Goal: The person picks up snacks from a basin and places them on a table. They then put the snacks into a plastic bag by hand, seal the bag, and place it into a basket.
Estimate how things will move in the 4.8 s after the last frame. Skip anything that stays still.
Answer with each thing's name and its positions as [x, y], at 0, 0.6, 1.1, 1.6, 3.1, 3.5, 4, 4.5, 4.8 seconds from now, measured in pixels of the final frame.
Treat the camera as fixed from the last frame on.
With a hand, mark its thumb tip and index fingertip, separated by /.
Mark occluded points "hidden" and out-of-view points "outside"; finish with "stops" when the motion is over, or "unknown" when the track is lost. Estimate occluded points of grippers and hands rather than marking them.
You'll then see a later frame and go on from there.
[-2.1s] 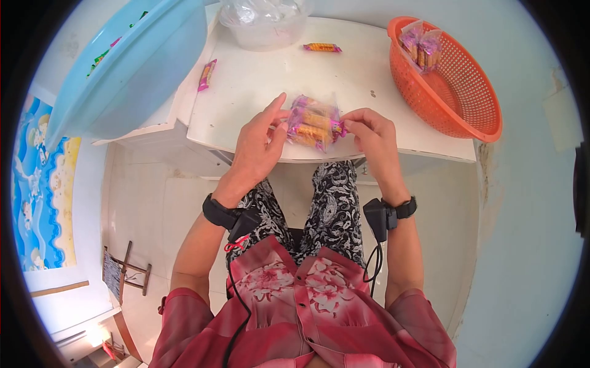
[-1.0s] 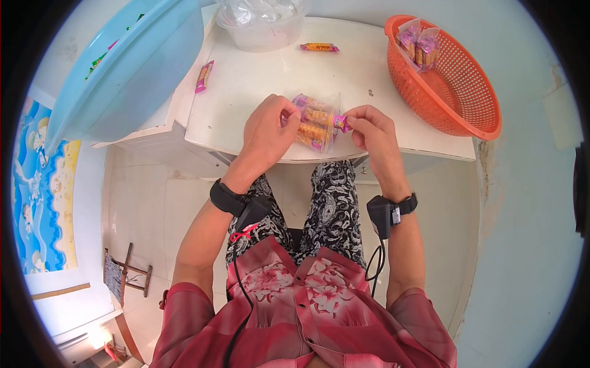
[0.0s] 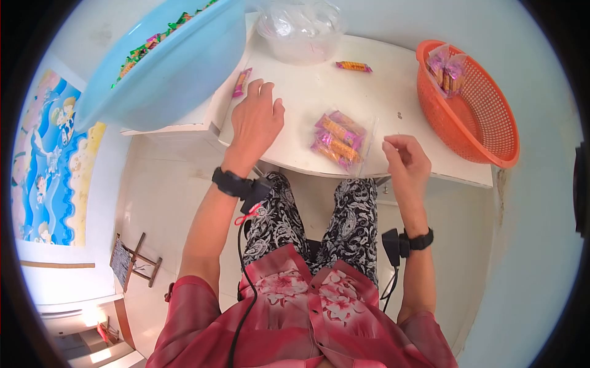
clear zip bag of snacks: [341, 141] [341, 141] [341, 141] [341, 141] [349, 141] [348, 142] [348, 142] [346, 138] [358, 138]
purple and orange wrapped snack: [242, 82] [258, 85] [362, 155] [400, 150] [357, 129] [357, 132] [359, 135] [352, 134] [352, 137]
left hand: [277, 102]/[269, 86] [256, 92]/[251, 84] [346, 158]/[373, 131] [313, 118]/[310, 93] [324, 124]/[323, 98] [323, 125]/[324, 98] [324, 124]/[326, 98] [328, 110]/[330, 87] [345, 131]/[341, 119]
right hand: [385, 145]/[386, 143] [391, 162]/[392, 159] [377, 166]/[381, 139] [406, 159]/[413, 151] [368, 135]/[375, 136] [368, 145]/[375, 140] [370, 146]/[373, 142] [354, 149]/[356, 140] [364, 157]/[360, 141]

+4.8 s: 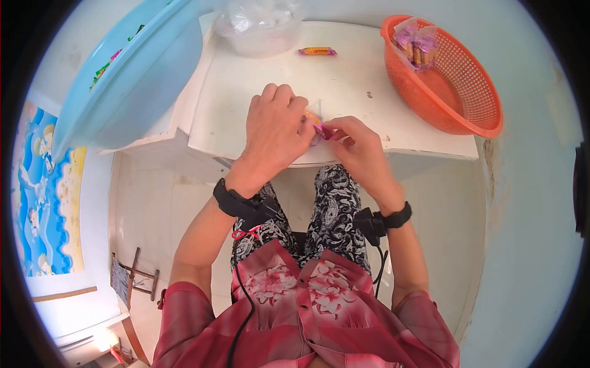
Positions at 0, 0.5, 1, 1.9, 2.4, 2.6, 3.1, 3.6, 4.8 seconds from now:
clear zip bag of snacks: [311, 124] [327, 130] [303, 126] [217, 93] [251, 116] [273, 123] [281, 125] [268, 131] [290, 114]
purple and orange wrapped snack: [316, 52] [316, 52] [316, 52] [318, 52] [340, 85] [342, 140] [323, 131] hidden hidden
left hand: [309, 119]/[303, 107] [306, 117]/[311, 112] [307, 123]/[310, 115] [296, 125]/[299, 117] [295, 131]/[293, 126] [299, 130]/[298, 125] [308, 132]/[312, 126] [280, 125]/[279, 104] [286, 108]/[276, 82]
right hand: [333, 142]/[326, 126] [329, 141]/[320, 131] [325, 127]/[335, 127] [332, 51]/[325, 51] [351, 107]/[356, 96] [356, 161]/[360, 151] [324, 139]/[329, 130] [323, 135]/[329, 118] [346, 119]/[347, 102]

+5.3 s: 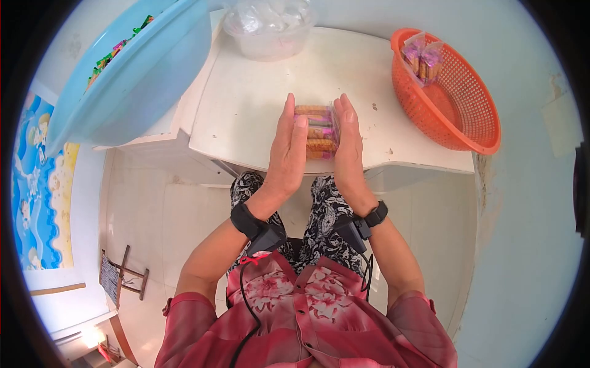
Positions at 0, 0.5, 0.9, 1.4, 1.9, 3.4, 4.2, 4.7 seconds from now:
clear zip bag of snacks: [316, 132] [316, 133] [315, 135] [320, 134] [313, 122] [315, 106] [312, 133] [311, 133]
left hand: [302, 118]/[291, 99] [299, 117]/[288, 98] [294, 121]/[278, 95] [321, 158]/[332, 140] [280, 136]/[292, 100] [278, 131]/[287, 124] [293, 149]/[296, 121] [301, 155]/[293, 117]
right hand: [350, 113]/[344, 97] [359, 111]/[349, 96] [368, 111]/[357, 96] [350, 120]/[338, 107] [339, 92]/[340, 88] [354, 130]/[354, 122] [330, 148]/[329, 119] [326, 152]/[326, 120]

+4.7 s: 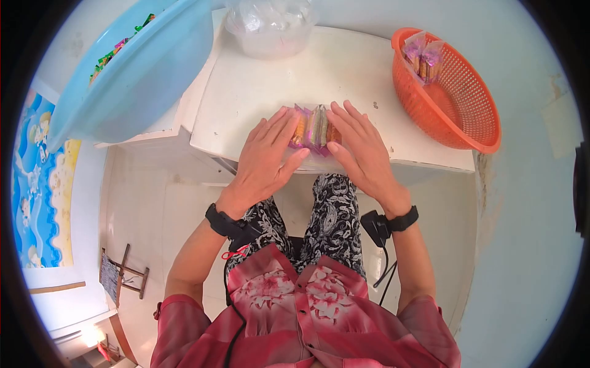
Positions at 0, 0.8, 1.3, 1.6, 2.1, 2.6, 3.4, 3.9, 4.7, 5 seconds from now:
left hand: [303, 152]/[295, 114] [284, 132]/[281, 111] [291, 134]/[290, 122] [305, 133]/[292, 128] [295, 131]/[287, 115] [290, 125]/[289, 108] [296, 179]/[298, 155] [271, 136]/[282, 121] [299, 117]/[299, 108] [301, 116]/[298, 112]
right hand: [328, 149]/[328, 118] [327, 144]/[329, 115] [320, 156]/[326, 112] [318, 157]/[325, 113] [327, 150]/[342, 112] [337, 144]/[335, 121] [343, 166]/[341, 152] [348, 127]/[352, 122] [362, 102]/[357, 101] [356, 114]/[357, 98]

